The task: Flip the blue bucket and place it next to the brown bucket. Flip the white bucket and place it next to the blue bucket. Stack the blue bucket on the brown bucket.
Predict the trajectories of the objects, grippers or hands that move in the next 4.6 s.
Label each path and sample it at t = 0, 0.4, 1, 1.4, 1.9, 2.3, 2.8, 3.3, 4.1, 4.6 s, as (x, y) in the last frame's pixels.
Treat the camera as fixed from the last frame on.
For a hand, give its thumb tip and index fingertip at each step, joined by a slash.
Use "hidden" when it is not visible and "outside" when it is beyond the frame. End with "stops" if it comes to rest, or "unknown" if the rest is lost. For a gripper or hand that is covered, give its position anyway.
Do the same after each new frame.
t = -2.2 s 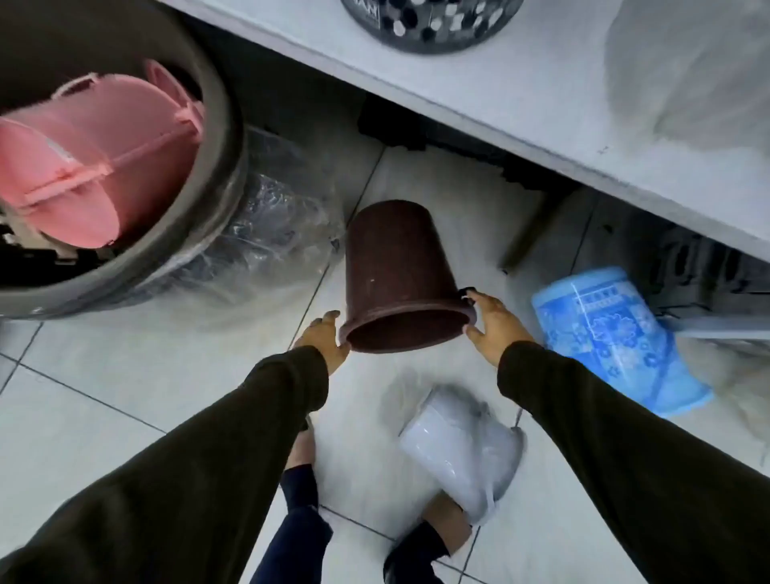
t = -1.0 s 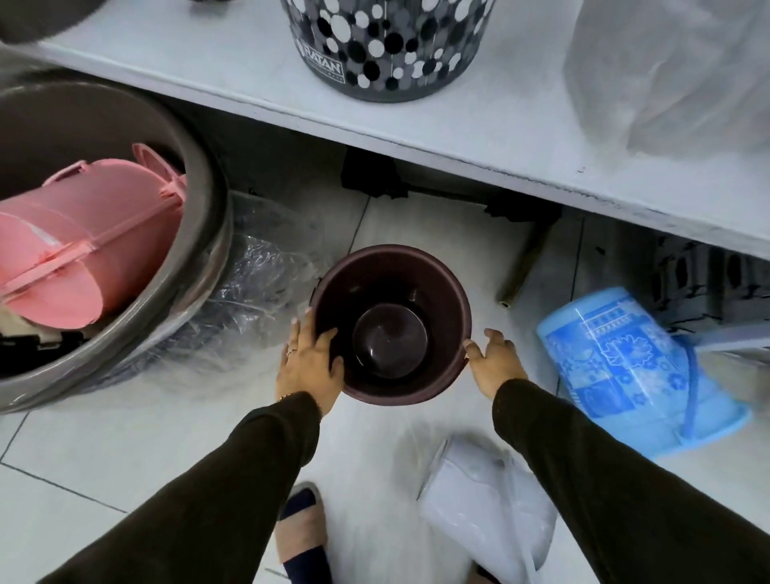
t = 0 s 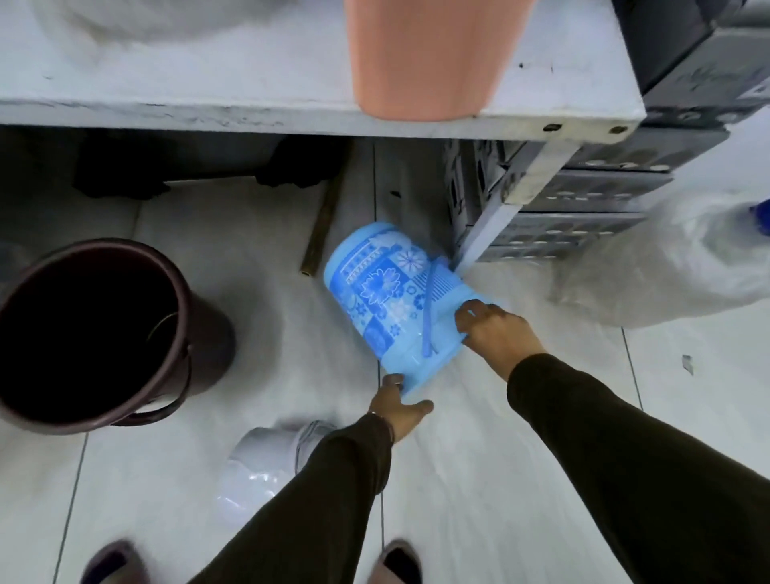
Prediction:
blue patterned bucket: (401, 306) (406, 300) (422, 293) (419, 306) (419, 306) (419, 306) (419, 306) (422, 291) (96, 457) outside
white bucket: (267, 467) (267, 467) (267, 467) (267, 467) (309, 498) (309, 513) (312, 530) (326, 528) stops
left hand: (428, 404)/(404, 382) (342, 327)/(334, 331) (381, 355)/(339, 327) (312, 514)/(367, 473) (276, 510)/(294, 504) outside (251, 565)/(259, 498) (380, 336)/(346, 316) (90, 526)/(38, 448) outside
right hand: (473, 336)/(464, 322) (493, 280)/(500, 280) (496, 330)/(519, 320) (424, 557)/(437, 504) outside/(293, 575) outside (427, 538)/(428, 484) (471, 339)/(509, 316) (350, 439)/(413, 360) (34, 368)/(53, 253)

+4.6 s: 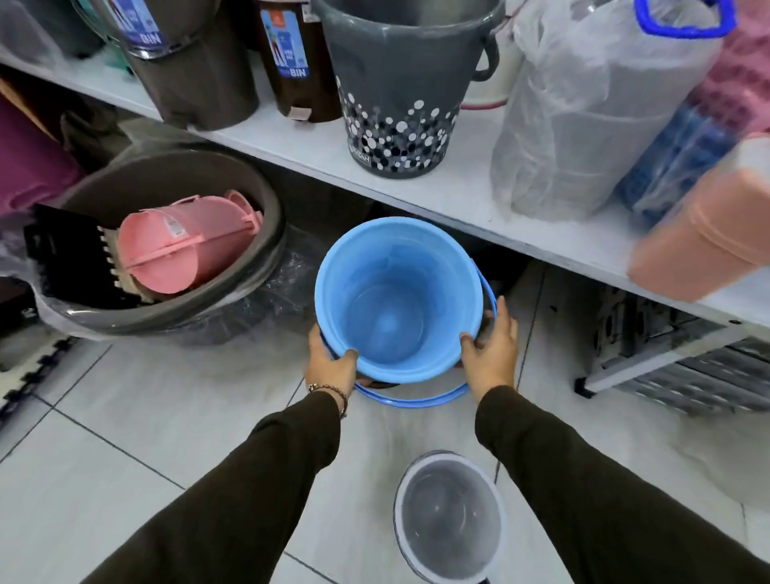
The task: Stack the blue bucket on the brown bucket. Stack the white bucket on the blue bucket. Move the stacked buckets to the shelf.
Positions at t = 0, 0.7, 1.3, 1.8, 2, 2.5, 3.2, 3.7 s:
brown bucket: (375, 327) (375, 327) (375, 327) (375, 327) (375, 327) (375, 327) (375, 327) (372, 426)
blue patterned bucket: (398, 301) (388, 342) (385, 388) (385, 388) (385, 388) (385, 388) (385, 388) (378, 336)
white bucket: (450, 518) (450, 518) (450, 518) (490, 476) (491, 390) (393, 328) (381, 354) (386, 353)
left hand: (356, 355)/(329, 321) (361, 395)/(336, 381) (406, 554)/(398, 513) (439, 511)/(406, 473) (461, 460)/(422, 430) (357, 357)/(341, 354) (317, 362)/(322, 398) (316, 379)/(335, 389)
right hand: (465, 335)/(499, 296) (433, 385)/(457, 358) (479, 574)/(493, 568) (528, 550)/(534, 536) (544, 467)/(547, 451) (438, 358)/(441, 344) (420, 360)/(438, 351) (436, 372)/(439, 361)

